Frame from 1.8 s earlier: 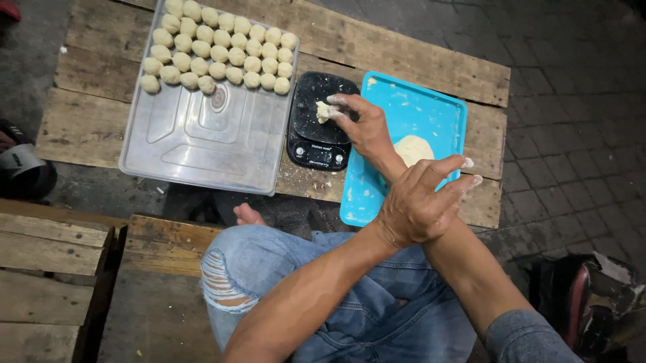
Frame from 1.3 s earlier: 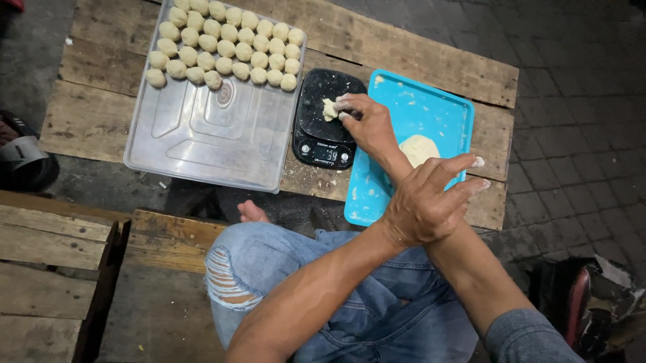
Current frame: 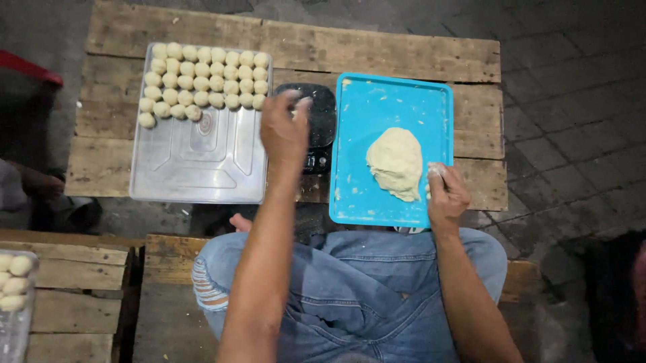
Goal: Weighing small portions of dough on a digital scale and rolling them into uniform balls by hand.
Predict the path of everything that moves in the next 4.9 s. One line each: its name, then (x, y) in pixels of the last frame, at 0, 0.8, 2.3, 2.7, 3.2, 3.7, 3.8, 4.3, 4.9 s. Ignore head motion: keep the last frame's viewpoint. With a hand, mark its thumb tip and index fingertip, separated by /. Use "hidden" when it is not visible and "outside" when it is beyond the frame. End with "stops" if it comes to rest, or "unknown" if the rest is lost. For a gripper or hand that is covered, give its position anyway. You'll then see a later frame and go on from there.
left hand: (307, 102)/(298, 95) (330, 123)/(322, 109) (365, 158)/(392, 157) (356, 160)/(375, 139) (382, 162)/(407, 165) (363, 148)/(397, 133) (360, 144)/(394, 128) (366, 145)/(399, 133) (374, 169)/(361, 151)
right hand: (434, 171)/(430, 170) (420, 171)/(426, 159) (380, 215)/(375, 185) (366, 209)/(366, 168) (376, 174)/(373, 129) (367, 184)/(369, 140) (357, 188)/(355, 144) (366, 189)/(365, 140) (366, 177)/(351, 143)

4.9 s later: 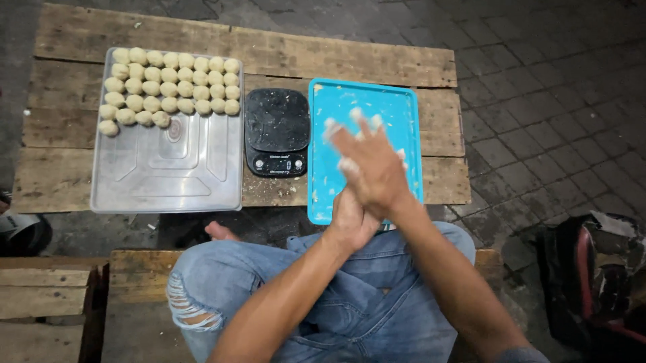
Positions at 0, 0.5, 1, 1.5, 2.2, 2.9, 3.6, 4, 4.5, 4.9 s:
small dough portion: hidden hidden hidden (345, 184) (184, 116) (194, 118) stops
small dough portion: hidden hidden hidden hidden hidden hidden (393, 190) (423, 189) (364, 180) (361, 182)
left hand: (347, 169)/(335, 153) (344, 196)/(335, 192) (361, 206)/(361, 206) (340, 167)/(341, 176) (174, 118)/(174, 108) (348, 197)/(353, 182) (369, 207)/(380, 189) (366, 211)/(377, 189) (362, 175)/(365, 172) (356, 173)/(358, 171)
right hand: (342, 176)/(325, 145) (333, 196)/(319, 157) (329, 189)/(322, 145) (406, 184)/(403, 162) (415, 170)/(404, 168) (376, 198)/(396, 179) (391, 190)/(398, 182) (422, 192)/(429, 184) (373, 206)/(376, 182) (376, 194)/(391, 179)

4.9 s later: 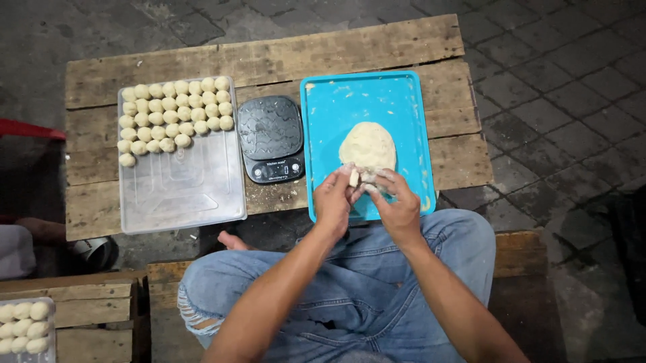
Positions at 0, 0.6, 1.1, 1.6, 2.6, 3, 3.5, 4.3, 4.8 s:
small dough portion: (354, 177) (353, 165) (275, 126) (264, 117) stops
left hand: (348, 169)/(353, 166) (355, 164)/(355, 161) (278, 131)/(266, 123) (265, 130)/(262, 121) (378, 186)/(388, 176) (374, 188)/(385, 173) (380, 167)/(379, 159) (262, 124)/(258, 118) (193, 97)/(204, 110)
right hand: (368, 189)/(382, 171) (380, 178)/(385, 162) (390, 170)/(390, 165) (393, 170)/(393, 167) (386, 181)/(394, 173) (415, 179)/(417, 170) (424, 175)/(395, 167) (425, 161)/(409, 161) (427, 156)/(414, 166)

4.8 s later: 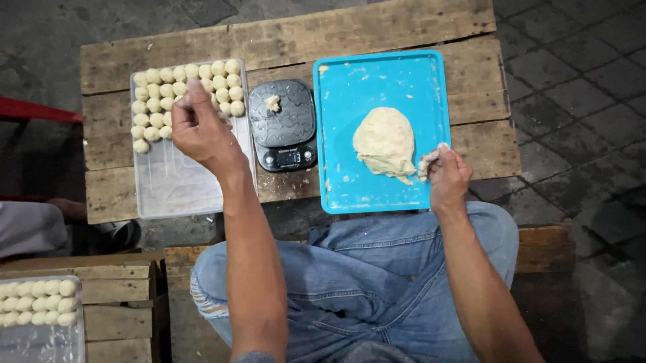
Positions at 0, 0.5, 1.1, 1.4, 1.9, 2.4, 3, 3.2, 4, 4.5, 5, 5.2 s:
small dough portion: (273, 103) (273, 103) (273, 103) (273, 103) (273, 103) (275, 103) (272, 106) (272, 106) (272, 106) (275, 106) (256, 107) (314, 114)
left hand: (197, 86)/(209, 99) (269, 94)/(271, 90) (368, 146)/(369, 137) (414, 186)/(416, 158) (397, 156)/(396, 146) (275, 108)/(268, 104) (255, 103)/(249, 96) (227, 88)/(223, 97) (249, 109)/(236, 94) (276, 118)/(268, 96) (254, 107)/(249, 107) (306, 115)/(302, 115)
right hand: (445, 147)/(431, 157) (418, 164)/(424, 156) (415, 180)/(420, 174) (426, 176)/(428, 169) (434, 159)/(419, 164) (443, 148)/(428, 155) (439, 147)/(430, 154) (437, 145)/(428, 155) (437, 145)/(430, 163) (437, 145)/(430, 163) (436, 148)/(429, 163) (417, 159)/(416, 144)

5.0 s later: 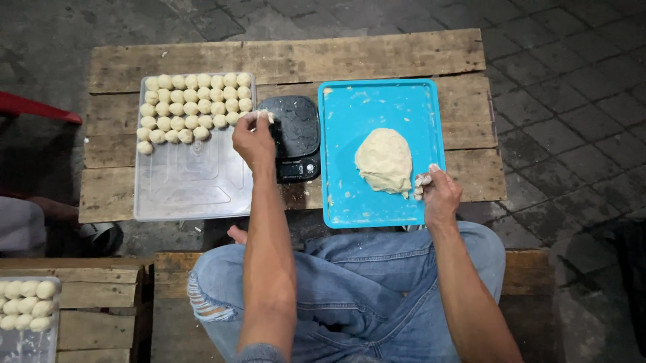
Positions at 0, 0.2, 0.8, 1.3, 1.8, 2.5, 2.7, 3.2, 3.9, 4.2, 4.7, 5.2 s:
small dough portion: (265, 117) (324, 127) hidden hidden hidden hidden hidden hidden (371, 188) (338, 171) (287, 146) (240, 122)
left hand: (263, 117)/(258, 116) (316, 127)/(311, 127) (390, 186)/(379, 158) (381, 196)/(397, 202) (363, 189)/(398, 169) (342, 194)/(359, 158) (351, 180)/(383, 162) (350, 162)/(379, 159) (366, 168)/(386, 164) (395, 201)/(403, 184) (398, 216)/(400, 205) (242, 127)/(240, 112)
right hand: (432, 168)/(424, 181) (415, 176)/(414, 162) (410, 197)/(407, 196) (347, 235)/(355, 189) (334, 244)/(330, 198) (341, 227)/(342, 179) (348, 226)/(342, 197) (337, 221)/(330, 177) (409, 174)/(402, 142) (408, 181)/(385, 176) (430, 184)/(392, 193) (424, 183)/(392, 184)

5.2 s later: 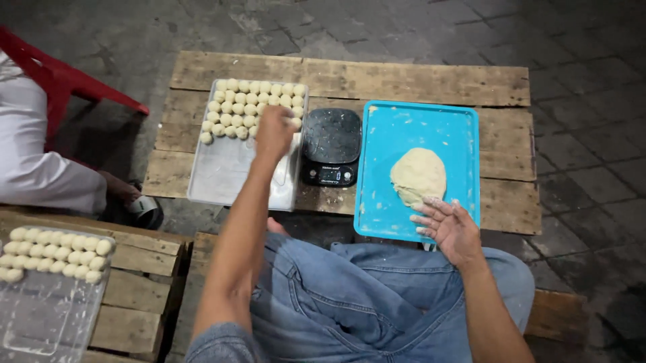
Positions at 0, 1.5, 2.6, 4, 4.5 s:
small dough portion: (295, 124) (269, 129) stops
small dough portion: hidden hidden (444, 205) (440, 198) (419, 195)
left hand: (296, 128)/(296, 115) (353, 157)/(349, 158) (408, 230)/(407, 225) (432, 222)/(425, 191) (420, 200)/(423, 191)
right hand: (460, 201)/(427, 199) (452, 207)/(458, 206) (440, 206)/(451, 200) (474, 208)/(458, 198) (482, 213)/(437, 206)

